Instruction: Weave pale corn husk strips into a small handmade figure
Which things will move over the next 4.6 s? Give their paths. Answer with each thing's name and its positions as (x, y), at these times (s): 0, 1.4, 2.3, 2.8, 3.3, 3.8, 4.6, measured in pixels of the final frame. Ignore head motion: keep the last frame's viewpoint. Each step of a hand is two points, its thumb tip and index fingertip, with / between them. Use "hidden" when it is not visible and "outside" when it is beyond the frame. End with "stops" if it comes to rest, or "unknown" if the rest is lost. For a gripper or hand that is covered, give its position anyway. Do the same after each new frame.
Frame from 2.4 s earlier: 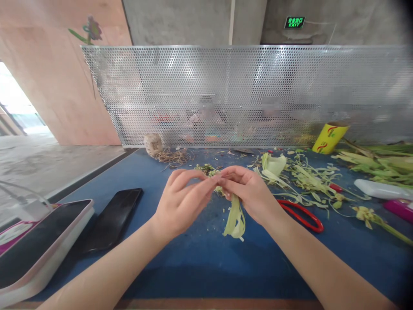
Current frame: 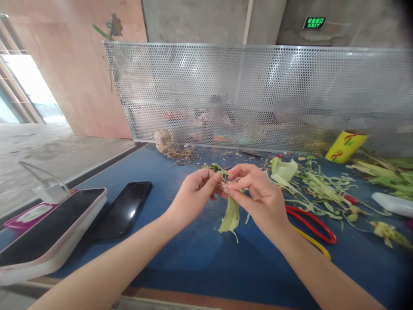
pale corn husk strip bundle: (230, 205) (228, 204) (252, 211) (252, 199) (254, 208) (259, 209) (262, 210)
left hand: (223, 175)/(222, 189) (230, 195)/(224, 172) (224, 179)/(216, 159) (223, 185)/(227, 183) (220, 184)/(223, 188) (218, 190)/(224, 196) (220, 195)/(227, 200)
right hand: (230, 191)/(230, 194) (232, 182)/(236, 186) (229, 190)/(219, 175) (237, 180)/(225, 178) (232, 193)/(225, 203) (236, 191)/(232, 205) (241, 178)/(234, 183)

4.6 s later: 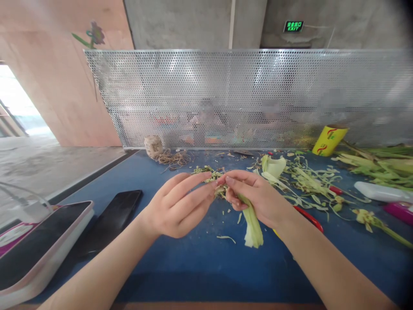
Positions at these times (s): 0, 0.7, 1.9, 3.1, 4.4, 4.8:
pale corn husk strip bundle: (247, 210) (241, 212) (231, 209) (220, 212) (214, 205) (219, 217)
left hand: (206, 199)/(213, 203) (208, 204)/(217, 205) (211, 195)/(217, 178) (217, 194)/(215, 178) (209, 199)/(211, 178) (191, 166)/(214, 183)
right hand: (226, 181)/(220, 186) (220, 189)/(215, 195) (221, 192)/(212, 189) (225, 193)/(222, 198) (226, 191)/(221, 192) (225, 200)/(219, 201)

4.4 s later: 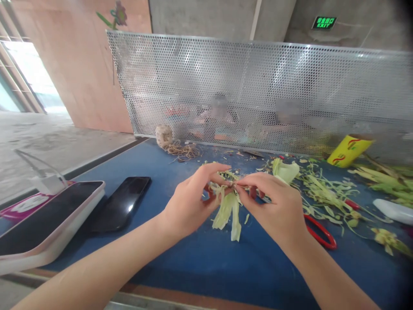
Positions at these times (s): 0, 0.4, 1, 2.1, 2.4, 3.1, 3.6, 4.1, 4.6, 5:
pale corn husk strip bundle: (229, 201) (236, 214) (228, 209) (224, 202) (224, 206) (238, 212) (242, 211) (257, 216) (255, 215) (229, 202)
left hand: (224, 194)/(230, 173) (211, 158)/(232, 179) (230, 187)/(226, 165) (223, 176)/(219, 178) (226, 187)/(214, 203) (235, 197)/(228, 217) (222, 191)/(227, 196) (220, 203)/(249, 174) (224, 201)/(237, 175) (230, 198)/(229, 158)
right hand: (243, 188)/(238, 188) (242, 198)/(236, 198) (240, 194)/(237, 192) (238, 191)/(235, 196) (240, 193)/(238, 199) (247, 189)/(244, 192) (232, 193)/(229, 189) (233, 195)/(234, 204) (235, 192)/(236, 205) (235, 190)/(231, 188)

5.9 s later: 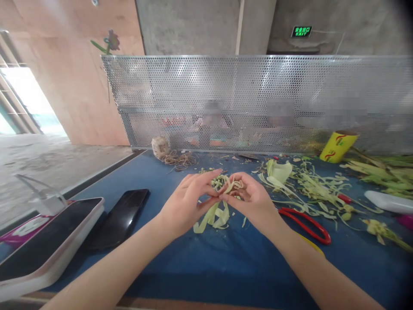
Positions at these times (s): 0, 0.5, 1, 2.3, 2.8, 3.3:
pale corn husk strip bundle: (217, 205) (221, 203) (223, 201) (227, 204) (229, 207) (231, 211)
scissors with red and yellow handles: (286, 217) (286, 217) (286, 217) (327, 247) (294, 261) (287, 254)
left hand: (219, 198)/(220, 172) (218, 196)/(220, 164) (215, 194)/(224, 173) (219, 197)/(225, 178) (222, 201)/(230, 182) (225, 209)/(236, 194)
right hand: (222, 195)/(230, 184) (225, 193)/(231, 185) (234, 189)/(236, 181) (324, 230)/(319, 270) (299, 251)/(307, 299) (283, 247)/(292, 279)

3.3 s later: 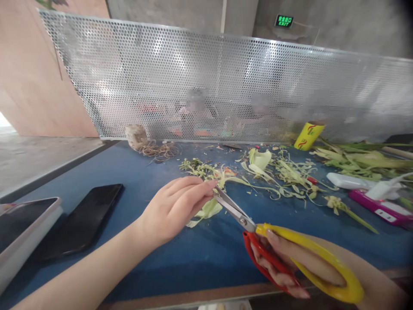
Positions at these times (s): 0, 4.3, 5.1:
pale corn husk strip bundle: (210, 201) (234, 201) (199, 210)
scissors with red and yellow handles: (265, 237) (304, 212) (280, 214)
left hand: (205, 200)/(215, 183) (206, 193)/(205, 199) (172, 181)/(175, 183)
right hand: (261, 233)/(269, 260) (304, 211)/(308, 207) (199, 185)/(219, 215)

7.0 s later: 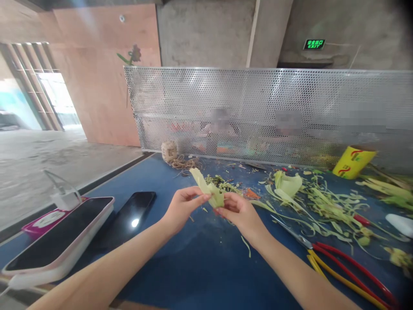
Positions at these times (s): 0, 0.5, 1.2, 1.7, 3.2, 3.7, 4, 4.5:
pale corn husk strip bundle: (212, 193) (214, 195) (227, 186) (231, 205) (219, 212) (213, 225) (216, 237) (225, 214)
left hand: (211, 197)/(208, 199) (208, 194)/(205, 199) (203, 190)/(207, 189) (222, 215)/(226, 202) (205, 202)/(206, 207) (213, 208)/(224, 205) (216, 210)/(240, 194) (215, 218)/(213, 216)
right hand: (214, 210)/(216, 200) (216, 207)/(223, 198) (240, 192)/(240, 181) (233, 200)/(223, 193) (218, 203)/(210, 208) (209, 215)/(198, 222) (211, 214)/(199, 229) (224, 200)/(212, 199)

